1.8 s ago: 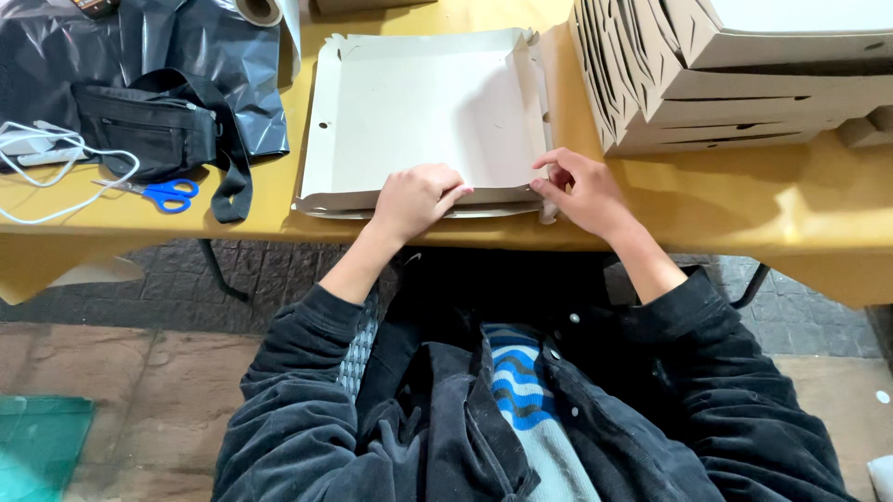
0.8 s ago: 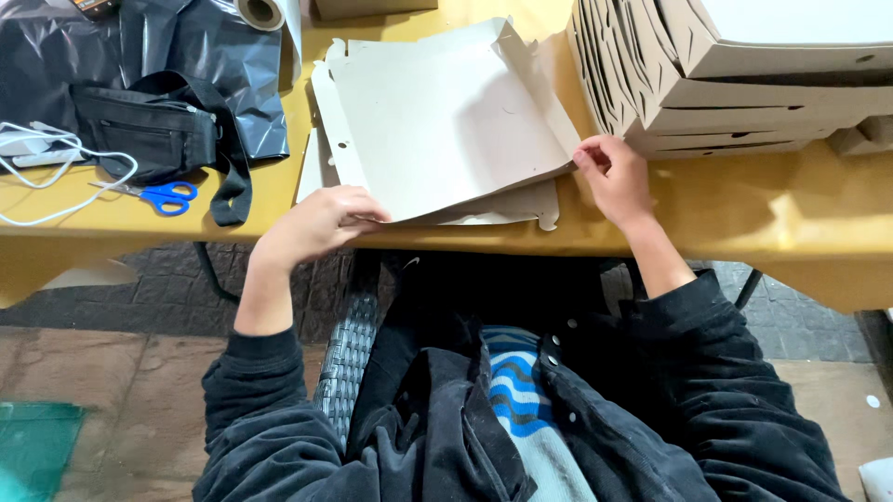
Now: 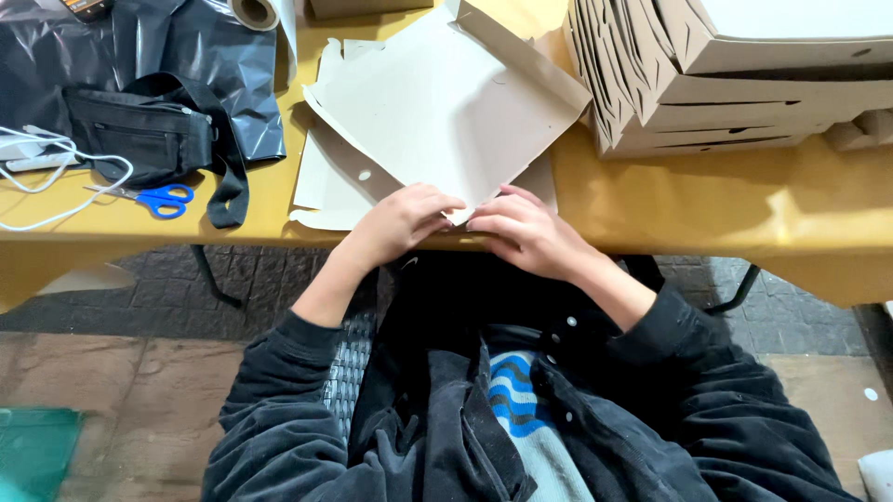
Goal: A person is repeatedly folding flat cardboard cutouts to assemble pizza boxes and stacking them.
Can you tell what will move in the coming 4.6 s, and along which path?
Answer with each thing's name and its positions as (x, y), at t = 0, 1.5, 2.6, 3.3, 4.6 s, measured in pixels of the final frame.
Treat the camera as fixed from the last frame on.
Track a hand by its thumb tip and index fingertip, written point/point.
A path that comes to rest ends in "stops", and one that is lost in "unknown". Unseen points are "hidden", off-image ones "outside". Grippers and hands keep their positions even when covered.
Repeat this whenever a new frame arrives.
cardboard pizza box tray: (449, 112) (450, 113) (465, 122) stops
left hand: (451, 222)/(462, 207) (455, 229)/(485, 201) (349, 197)/(350, 198) (421, 233)/(422, 231) (422, 239)/(458, 190)
right hand: (480, 238)/(472, 223) (472, 237)/(467, 228) (553, 215)/(548, 206) (555, 193)/(547, 178) (418, 237)/(420, 225)

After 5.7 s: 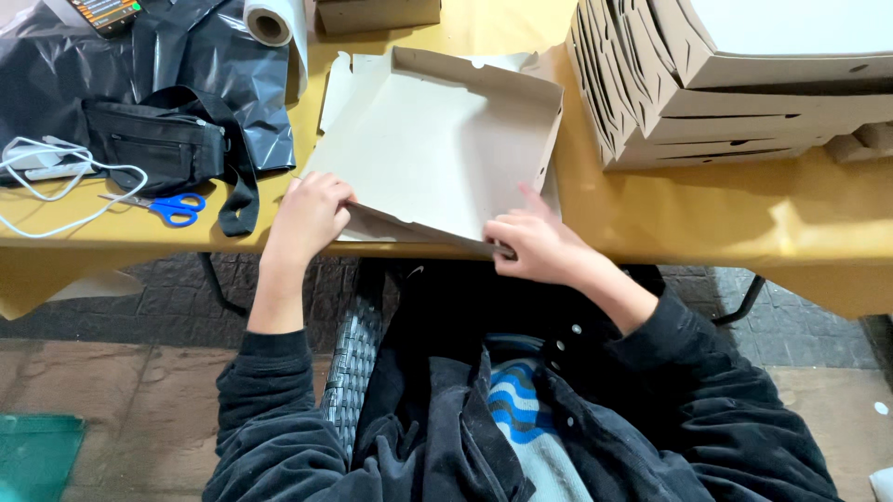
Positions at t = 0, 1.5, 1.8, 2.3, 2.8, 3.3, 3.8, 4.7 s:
cardboard pizza box tray: (440, 146) (485, 144) (486, 144) (486, 143) (486, 147) (460, 145) (450, 89) outside
left hand: (344, 209)/(349, 210) (421, 240)/(435, 232) (431, 241)/(435, 236) (423, 230)/(439, 231) (442, 271)/(437, 248) (422, 249)/(409, 245) (401, 256)/(388, 258) (731, 79)/(714, 75)
right hand: (495, 256)/(495, 240) (465, 261)/(452, 242) (434, 269)/(430, 259) (428, 250)/(427, 241) (452, 256)/(450, 248) (541, 216)/(542, 195) (591, 170)/(597, 162) outside

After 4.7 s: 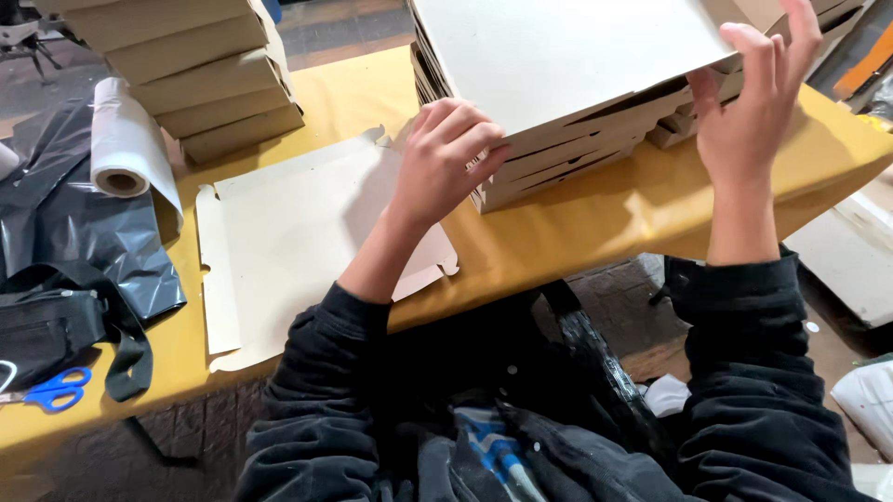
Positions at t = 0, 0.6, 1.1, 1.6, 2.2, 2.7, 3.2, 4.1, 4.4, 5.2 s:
cardboard pizza box tray: (565, 42) (584, 33) (576, 31) (574, 61) stops
cardboard pizza box tray: (314, 244) (314, 244) (314, 244) (314, 244) (314, 244) (307, 249) (302, 248) (299, 255) (297, 255) (316, 258)
left hand: (511, 141)/(497, 142) (536, 109)/(522, 100) (526, 95)/(521, 87) (496, 131)/(487, 78) (391, 297)/(390, 267) (357, 323)/(350, 305) (347, 304)/(337, 311) (348, 307)/(338, 315) (349, 310)/(339, 316) (299, 388)/(309, 381)
right hand: (702, 56)/(721, 31) (696, 61)/(730, 1) (701, 59)/outside (692, 74)/(729, 8) (514, 165)/(507, 149) (458, 258)/(446, 248) (430, 262)/(434, 262) (429, 264)/(430, 245) (421, 271)/(420, 254) (459, 235)/(451, 221)

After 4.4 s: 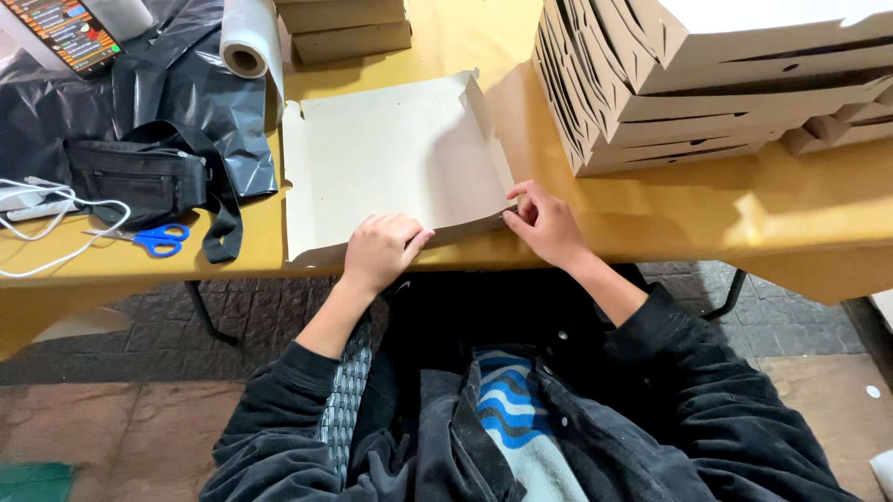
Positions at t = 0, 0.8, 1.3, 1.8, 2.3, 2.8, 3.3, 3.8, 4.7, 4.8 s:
cardboard pizza box tray: (395, 167) (413, 174) (426, 168) (426, 160) (427, 161) (426, 160) (434, 164) (432, 169) (424, 166) (425, 165)
left hand: (429, 234)/(418, 238) (370, 293)/(380, 289) (452, 277)/(466, 261) (465, 265)/(476, 249) (456, 270)/(478, 237) (455, 267)/(471, 246) (387, 249)/(388, 242) (356, 273)/(367, 268) (442, 275)/(461, 266) (444, 268)/(449, 248)
right hand: (507, 215)/(510, 198) (554, 189)/(550, 172) (514, 218)/(509, 190) (477, 278)/(469, 270) (471, 267)/(462, 265) (468, 263)/(463, 256) (493, 252)/(498, 243) (536, 223)/(537, 215) (488, 249)/(479, 234) (466, 276)/(457, 261)

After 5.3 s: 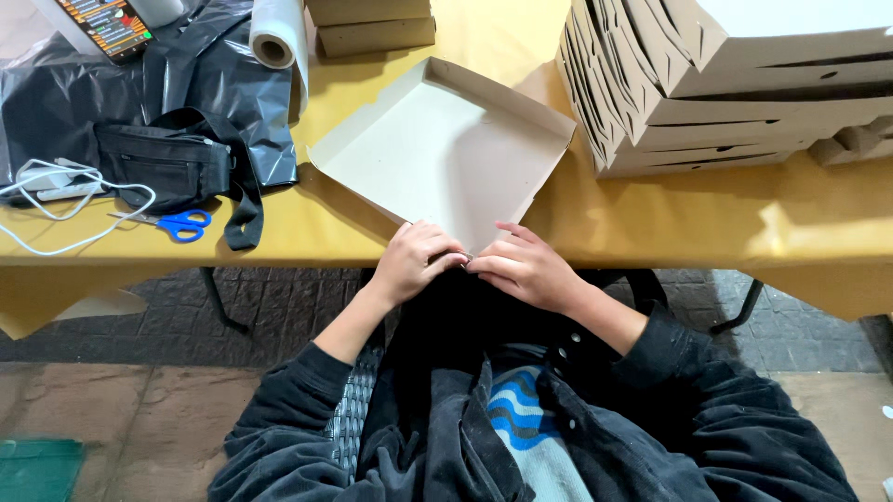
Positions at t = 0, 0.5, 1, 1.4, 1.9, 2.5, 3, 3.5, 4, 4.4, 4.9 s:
cardboard pizza box tray: (446, 158) (447, 156) (454, 160) (462, 161) (473, 168) (476, 167) (477, 168) (478, 165) (475, 162) (445, 155) (451, 53)
left hand: (464, 258)/(463, 252) (457, 256)/(471, 245) (440, 253)/(446, 235) (393, 242)/(394, 237) (408, 275)/(410, 268) (438, 275)/(447, 254) (448, 282)/(450, 262) (437, 284)/(458, 260) (434, 273)/(431, 264) (398, 258)/(399, 251) (425, 228)/(423, 224)
right hand: (474, 274)/(468, 267) (473, 260)/(466, 252) (477, 270)/(477, 248) (539, 252)/(533, 241) (571, 234)/(561, 224) (497, 266)/(495, 256) (462, 293)/(453, 286) (449, 277)/(449, 273) (464, 258)/(468, 247) (500, 215)/(503, 216) (555, 139)/(551, 144)

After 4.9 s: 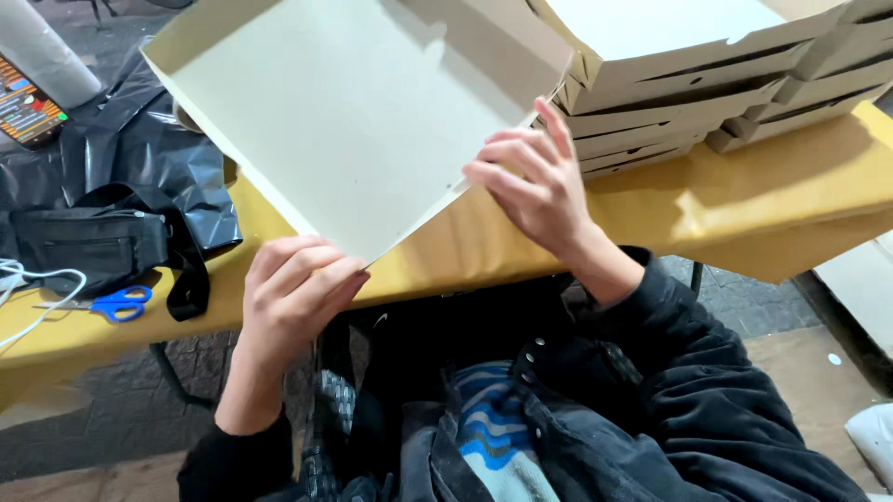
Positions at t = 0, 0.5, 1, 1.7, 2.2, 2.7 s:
cardboard pizza box tray: (360, 105) (616, 14) outside (656, 27) (606, 22) hidden
stack of folded pizza boxes: (656, 100) (656, 100) (656, 100) (635, 92) (597, 80) (577, 72)
left hand: (363, 267)/(360, 264) (552, 73)/(546, 79) (636, 41)/(645, 26) (566, 155)/(511, 90) (517, 132)/(492, 88) (490, 121)/(469, 93)
right hand: (472, 167)/(470, 172) (715, 9)/(703, 20) unknown

